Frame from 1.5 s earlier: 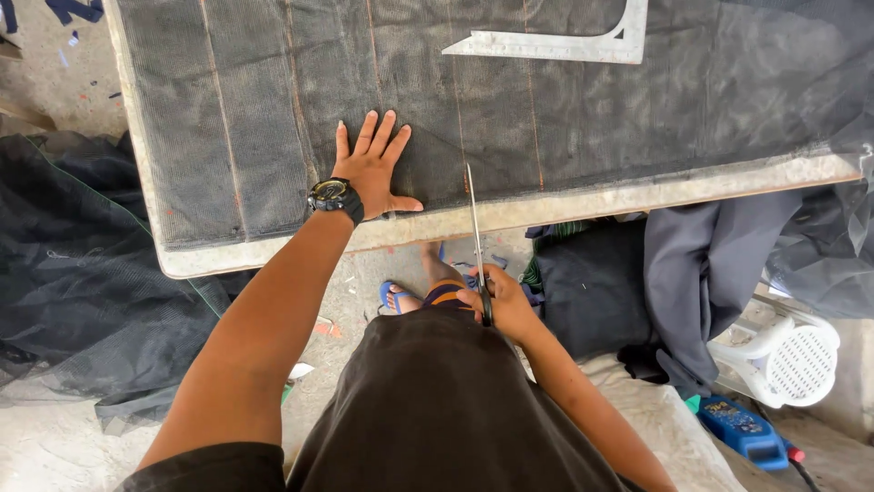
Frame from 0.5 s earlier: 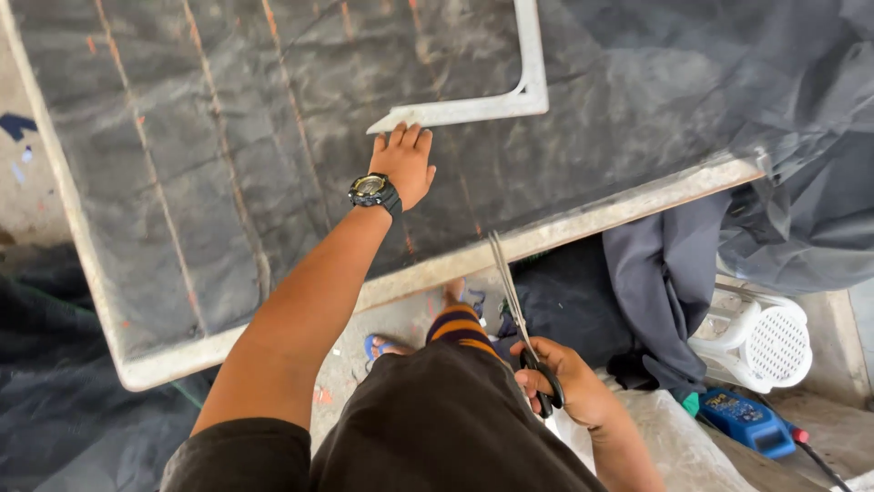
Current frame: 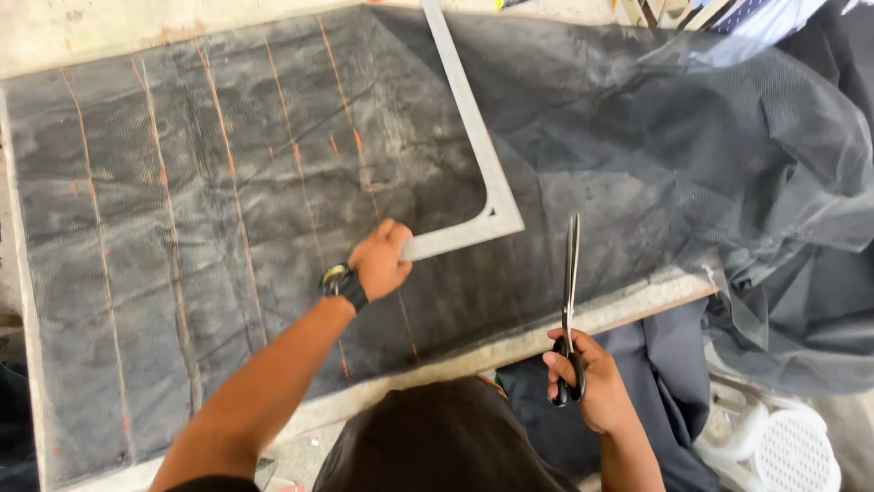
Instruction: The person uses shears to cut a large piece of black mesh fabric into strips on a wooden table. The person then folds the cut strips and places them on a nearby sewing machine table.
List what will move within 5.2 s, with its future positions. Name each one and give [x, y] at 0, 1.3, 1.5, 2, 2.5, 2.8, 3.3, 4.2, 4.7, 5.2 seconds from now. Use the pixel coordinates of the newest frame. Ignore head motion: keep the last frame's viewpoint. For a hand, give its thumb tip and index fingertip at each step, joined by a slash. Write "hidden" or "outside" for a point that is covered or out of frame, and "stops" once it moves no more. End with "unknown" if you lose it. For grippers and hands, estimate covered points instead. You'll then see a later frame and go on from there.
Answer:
black-handled shears: [569, 317] [483, 378] [432, 426] [378, 438] [392, 468] [372, 431] [387, 482] [363, 420] [352, 402] [341, 368]
L-shaped metal ruler: [503, 212] [587, 198] stops
left hand: [409, 261]/[405, 242] [283, 337]/[262, 305] [304, 371]/[278, 318] stops
right hand: [546, 354]/[547, 339] [474, 430]/[480, 406] [427, 484]/[433, 453] [365, 491]/[373, 462] outside [354, 485]/[367, 452] outside [346, 469]/[362, 444] [332, 445]/[348, 426] [322, 407]/[337, 394]

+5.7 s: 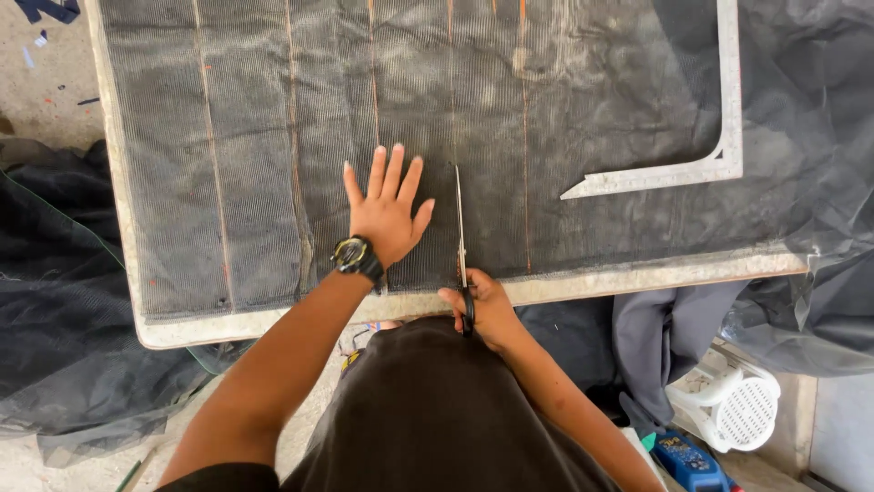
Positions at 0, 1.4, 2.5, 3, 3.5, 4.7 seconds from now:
black-handled shears: [462, 257] [459, 171] [456, 102] [454, 62] [449, 25] outside
left hand: [431, 200]/[419, 160] [424, 190]/[414, 149] [454, 198]/[416, 148] [461, 212]/[435, 147] stops
right hand: [441, 292]/[448, 280] [438, 206]/[449, 198] [434, 133]/[445, 133] [433, 88]/[443, 95] [428, 52]/[440, 60] outside

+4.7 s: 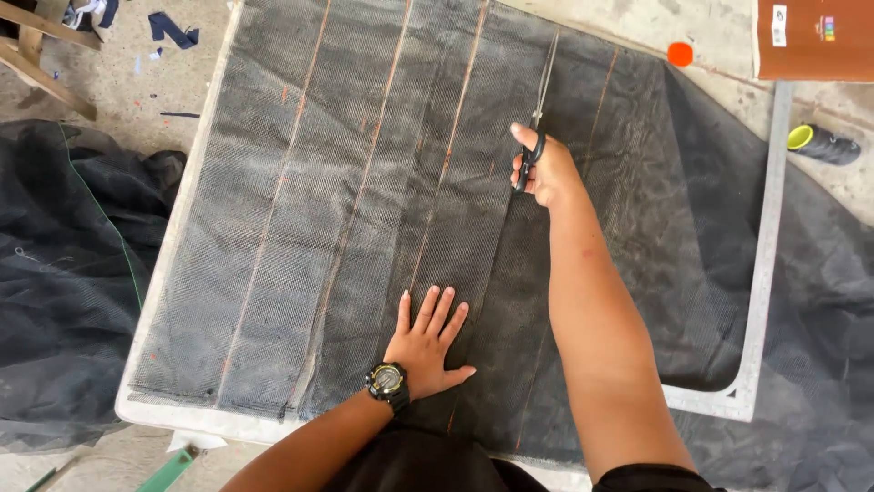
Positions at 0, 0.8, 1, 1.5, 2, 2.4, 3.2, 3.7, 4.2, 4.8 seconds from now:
black-handled shears: [537, 118] [541, 90] [540, 117] [545, 448] outside outside [519, 471] [529, 438] [534, 410] [544, 381]
left hand: [470, 371]/[466, 303] [476, 369]/[466, 301] [474, 369]/[466, 302] [476, 369]/[472, 303] [467, 432]/[486, 354] [469, 430]/[487, 353] [468, 431]/[486, 351] [468, 429]/[486, 349] [496, 381]/[487, 346] [509, 333]/[511, 295]
right hand: [510, 126]/[521, 140] [512, 101]/[518, 113] [516, 125]/[517, 137] outside/[532, 468] outside outside outside/[499, 487] [500, 473]/[509, 454] [506, 444]/[515, 429] [516, 412]/[523, 400]

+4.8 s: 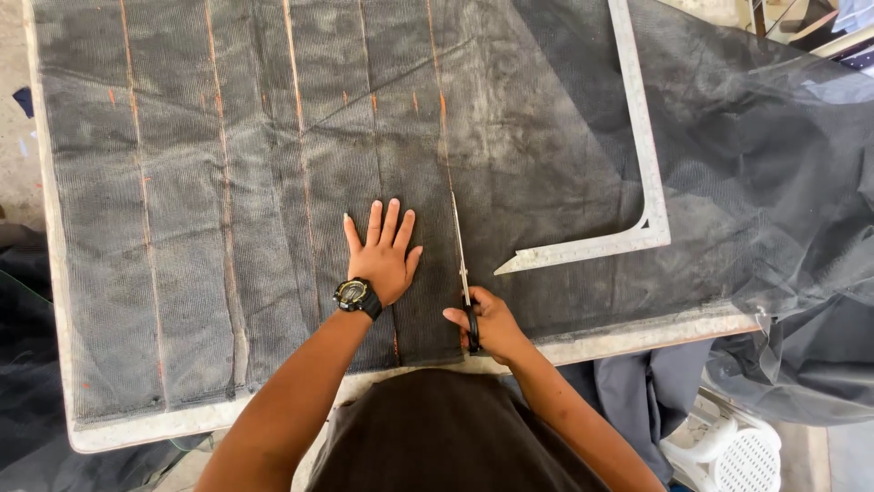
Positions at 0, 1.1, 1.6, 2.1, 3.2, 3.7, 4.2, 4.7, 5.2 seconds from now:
black-handled shears: [464, 276] [466, 187] [466, 145] [465, 107] [456, 31] [449, 24] [496, 87] [516, 164] [518, 146]
left hand: [421, 247]/[411, 211] [419, 247]/[410, 213] [417, 246]/[409, 212] [419, 247]/[409, 212] [416, 245]/[408, 209] [417, 247]/[407, 209] [416, 246]/[405, 208] [429, 268]/[413, 226] [320, 443]/[320, 420]
right hand: [445, 312]/[454, 301] [429, 205]/[441, 205] [422, 156]/[434, 161] [419, 110]/[433, 122] [401, 23]/[422, 40] [398, 19]/[420, 28] [445, 95]/[484, 51] [475, 232]/[514, 173] [454, 316]/[479, 314]

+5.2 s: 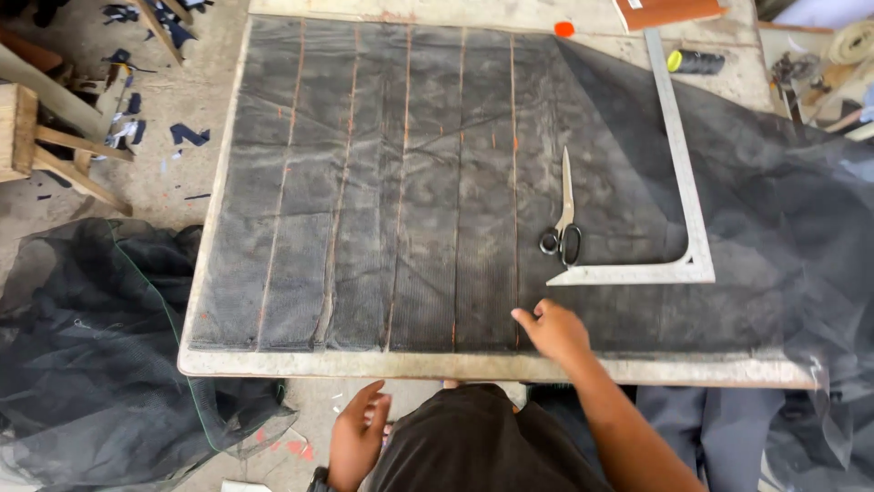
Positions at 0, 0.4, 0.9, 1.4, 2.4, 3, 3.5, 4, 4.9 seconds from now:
bunch of black mesh strips: [488, 180] [488, 180] [493, 188] [494, 184] [461, 209] [448, 203] [454, 173] [480, 124] [428, 130]
left hand: [385, 401]/[384, 386] [409, 406]/[406, 386] [372, 436]/[370, 418] [406, 344]/[425, 350] [427, 358]/[399, 365] [415, 363]/[401, 365] [423, 309]/[383, 295] [439, 291]/[433, 294] [381, 263]/[322, 233]
right hand: [516, 310]/[537, 318] [499, 324]/[525, 310] [512, 303]/[516, 302] [503, 295]/[511, 295] [504, 66]/[496, 70] [463, 40]/[488, 33] [478, 10]/outside unknown

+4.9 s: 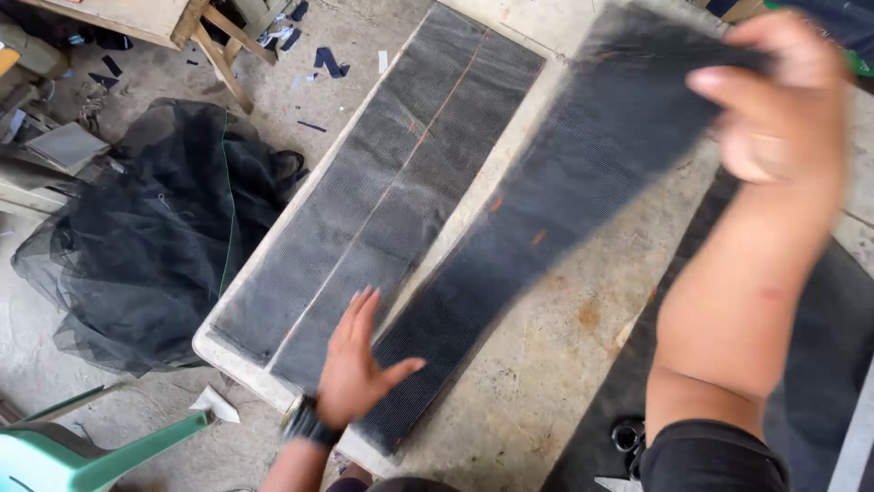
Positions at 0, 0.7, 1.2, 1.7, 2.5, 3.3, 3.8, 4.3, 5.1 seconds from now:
bunch of black mesh strips: [553, 212] [598, 188] [419, 208] [412, 205] [474, 269] [522, 395] outside outside [44, 364]
left hand: [420, 366]/[378, 297] [429, 435]/[441, 407] [320, 383]/[300, 341] [331, 387]/[309, 349] [382, 278]/[391, 268] [535, 426]/[536, 314] unknown

